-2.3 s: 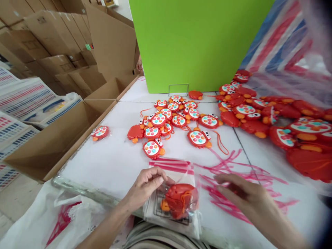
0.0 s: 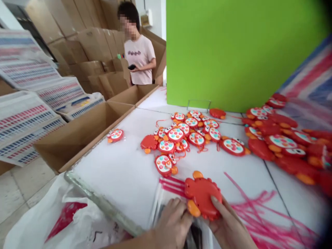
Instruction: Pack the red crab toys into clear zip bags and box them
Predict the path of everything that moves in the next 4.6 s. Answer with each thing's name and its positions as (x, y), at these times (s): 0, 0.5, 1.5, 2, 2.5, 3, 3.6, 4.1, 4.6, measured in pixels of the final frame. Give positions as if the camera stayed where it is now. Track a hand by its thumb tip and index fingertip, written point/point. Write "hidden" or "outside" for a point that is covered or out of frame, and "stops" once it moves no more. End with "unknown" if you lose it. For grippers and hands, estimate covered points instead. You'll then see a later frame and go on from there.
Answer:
red crab toy: (204, 197) (207, 198) (200, 203) (196, 205) (195, 215) (181, 245) (182, 248) (187, 231) (192, 234)
clear zip bag: (174, 204) (181, 221) (180, 230) (182, 233) (180, 238) (178, 245) (177, 243) (185, 235) (187, 237)
left hand: (191, 220)/(195, 214) (188, 213)/(193, 209) (187, 216)/(191, 219) (188, 218)/(186, 221) (174, 191)/(172, 196) (179, 201)/(180, 201) (183, 205)/(179, 214) (172, 195)/(176, 201) (175, 198)/(179, 204)
right hand: (210, 195)/(206, 186) (214, 203)/(211, 191) unknown

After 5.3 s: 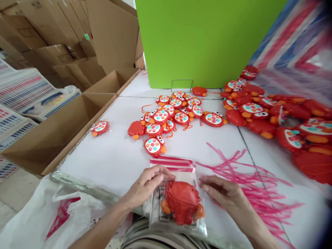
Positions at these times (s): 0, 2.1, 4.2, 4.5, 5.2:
bunch of pink plastic strips: (249, 190) (254, 196) (256, 191) (270, 200) (273, 198)
left hand: (167, 174)/(170, 176) (241, 177)/(237, 155) (231, 181)/(240, 184) (231, 182)/(239, 180) (272, 191)/(246, 194)
right hand: (202, 184)/(199, 182) (258, 168)/(256, 167) (249, 194)/(242, 191) (251, 194)/(260, 208) (273, 167)/(272, 182)

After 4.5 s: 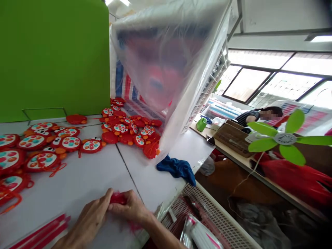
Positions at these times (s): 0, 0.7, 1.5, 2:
bunch of pink plastic strips: (118, 201) (113, 202) (115, 197) (108, 204)
left hand: (106, 204)/(113, 195) (117, 193)/(109, 209) (120, 213)/(117, 177) (110, 216)/(103, 220)
right hand: (107, 208)/(120, 211) (116, 174)/(121, 184) (119, 170)/(118, 176) (102, 195)/(104, 205)

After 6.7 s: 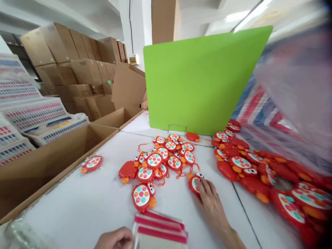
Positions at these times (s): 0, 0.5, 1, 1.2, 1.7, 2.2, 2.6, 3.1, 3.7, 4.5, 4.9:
red crab toy: (198, 185) (192, 179) stops
red crab toy: (227, 171) (226, 167) (212, 194) (197, 211) (195, 227) (189, 222) (186, 232) (176, 225) (187, 205) outside outside
clear zip bag: (160, 235) (160, 235) (160, 235) (160, 235) (160, 235) (160, 235) (160, 235) (160, 235) outside outside outside
right hand: (196, 191)/(194, 179) (220, 174)/(221, 165) (220, 198)/(216, 192) (196, 217)/(196, 203) (203, 219)/(194, 210) (201, 218)/(195, 209) (193, 222)/(190, 207) (178, 237)/(176, 211) (190, 205)/(190, 200) (189, 237)/(190, 228) outside

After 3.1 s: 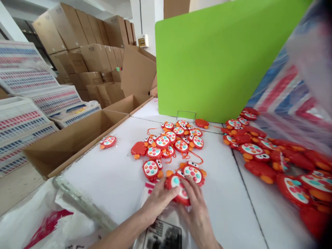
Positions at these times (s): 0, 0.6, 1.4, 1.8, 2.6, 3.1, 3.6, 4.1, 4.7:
red crab toy: (180, 188) (191, 175) (188, 205) (185, 223) (171, 197) (168, 208) (155, 235) (155, 222) (158, 220)
clear zip bag: (165, 225) (164, 227) (166, 228) (164, 226) (157, 217) (157, 228) (161, 233) (157, 226) (161, 224)
left hand: (178, 188)/(175, 178) (170, 224)/(173, 221) (170, 222)/(169, 204) (164, 212)/(169, 211) (147, 180)/(150, 189) (156, 187)/(156, 196) (157, 186)/(158, 197) (157, 193)/(158, 202) (151, 193)/(154, 199)
right hand: (181, 198)/(181, 180) (194, 176)/(194, 173) (191, 197)/(192, 194) (191, 217)/(184, 211) (178, 200)/(181, 192) (179, 208)/(178, 195) (162, 215)/(164, 224) (160, 189)/(156, 195) (260, 241)/(265, 246)

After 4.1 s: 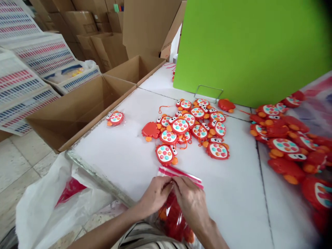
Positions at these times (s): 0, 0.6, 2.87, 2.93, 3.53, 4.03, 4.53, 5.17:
pink plastic strip: hidden (242, 213) (223, 188) stops
red crab toy: (164, 154) (164, 154) (163, 152) (163, 153) (185, 152) (218, 159) (211, 189) (226, 170)
clear zip bag: hidden hidden (169, 186) (169, 186) (169, 186) (178, 194) (180, 201) (179, 198)
left hand: (174, 184)/(175, 192) (168, 182)/(169, 187) unknown
right hand: (178, 181)/(173, 184) (267, 229)/(267, 231) (168, 165)/(157, 153) (169, 164)/(157, 151) (195, 161)/(180, 148) (225, 155)/(221, 153) (224, 181)/(219, 174) (231, 171)/(228, 160)

